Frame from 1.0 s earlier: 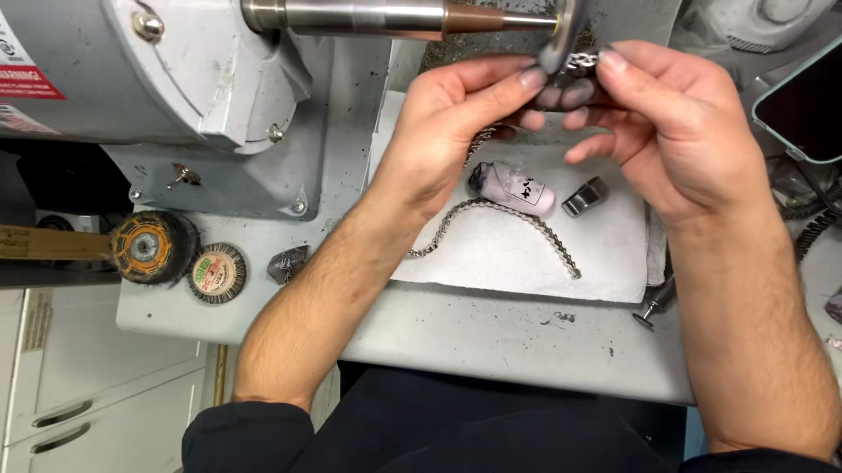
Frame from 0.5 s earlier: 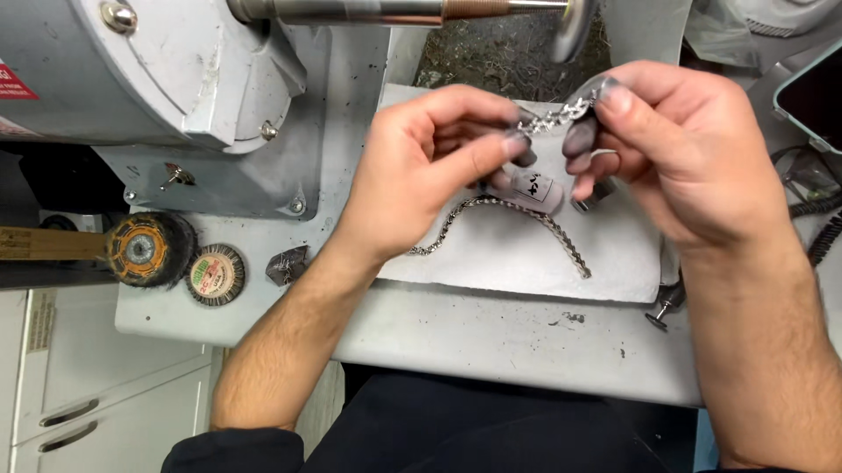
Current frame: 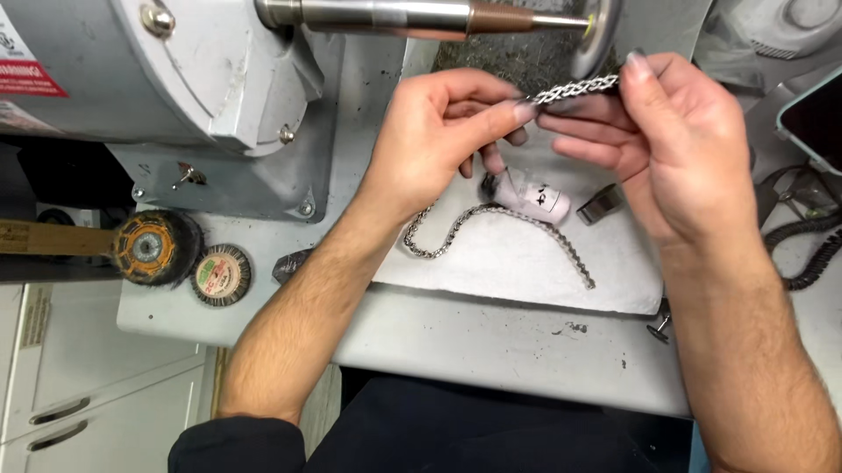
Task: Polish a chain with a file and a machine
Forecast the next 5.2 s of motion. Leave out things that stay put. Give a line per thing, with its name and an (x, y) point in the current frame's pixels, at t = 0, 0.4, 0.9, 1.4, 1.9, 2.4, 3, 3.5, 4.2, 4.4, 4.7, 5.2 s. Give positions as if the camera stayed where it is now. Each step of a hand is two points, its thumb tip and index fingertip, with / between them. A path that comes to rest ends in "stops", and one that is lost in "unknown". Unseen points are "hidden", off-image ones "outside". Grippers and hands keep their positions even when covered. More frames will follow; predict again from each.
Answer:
silver link chain: (542, 97) (537, 80) (590, 96) (532, 209) (511, 234) (494, 251) (465, 243) stops
left hand: (531, 109)/(529, 109) (523, 102)/(525, 71) (571, 115)/(577, 82) (499, 224)/(501, 203) (479, 239)/(477, 221) (459, 250)/(485, 209) (162, 190)/(127, 216) (362, 197)/(402, 140) (439, 16)/(417, 29) (451, 24)/(416, 24) (407, 11)/(409, 33) (447, 5)/(421, 19)
right hand: (631, 64)/(610, 90) (644, 38)/(629, 57) (704, 57)/(683, 73) (679, 191)/(679, 179) (623, 222)/(632, 213) (552, 272)/(559, 249) (665, 326)/(673, 313) (684, 353)/(702, 338) (680, 362)/(697, 343) (673, 356)/(691, 338) (684, 314)/(675, 290) outside/(537, 46)

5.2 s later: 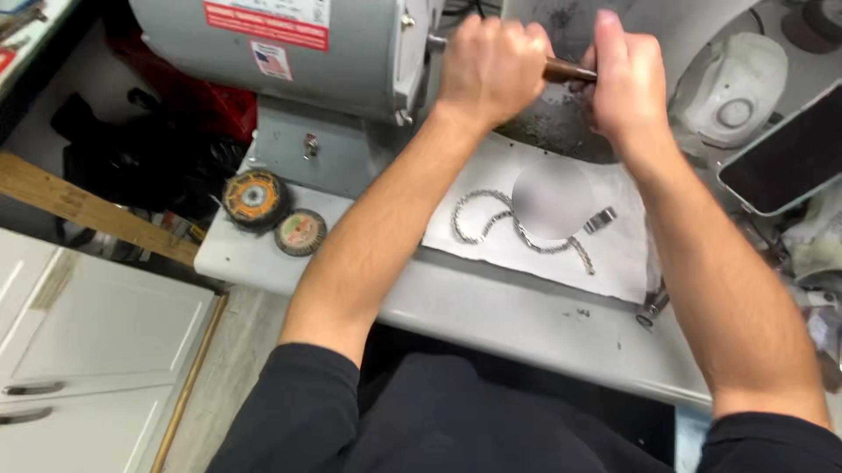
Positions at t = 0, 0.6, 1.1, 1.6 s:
small grey polishing wheel with yellow hub: (619, 74) (619, 74) (410, 229) (317, 198)
left hand: (545, 47)/(527, 53) (557, 104)/(599, 110) (428, 232)/(436, 191) (284, 212)/(237, 175)
right hand: (604, 19)/(592, 74) (791, 61)/(794, 69) (657, 296)/(642, 301) (640, 373)/(623, 335)

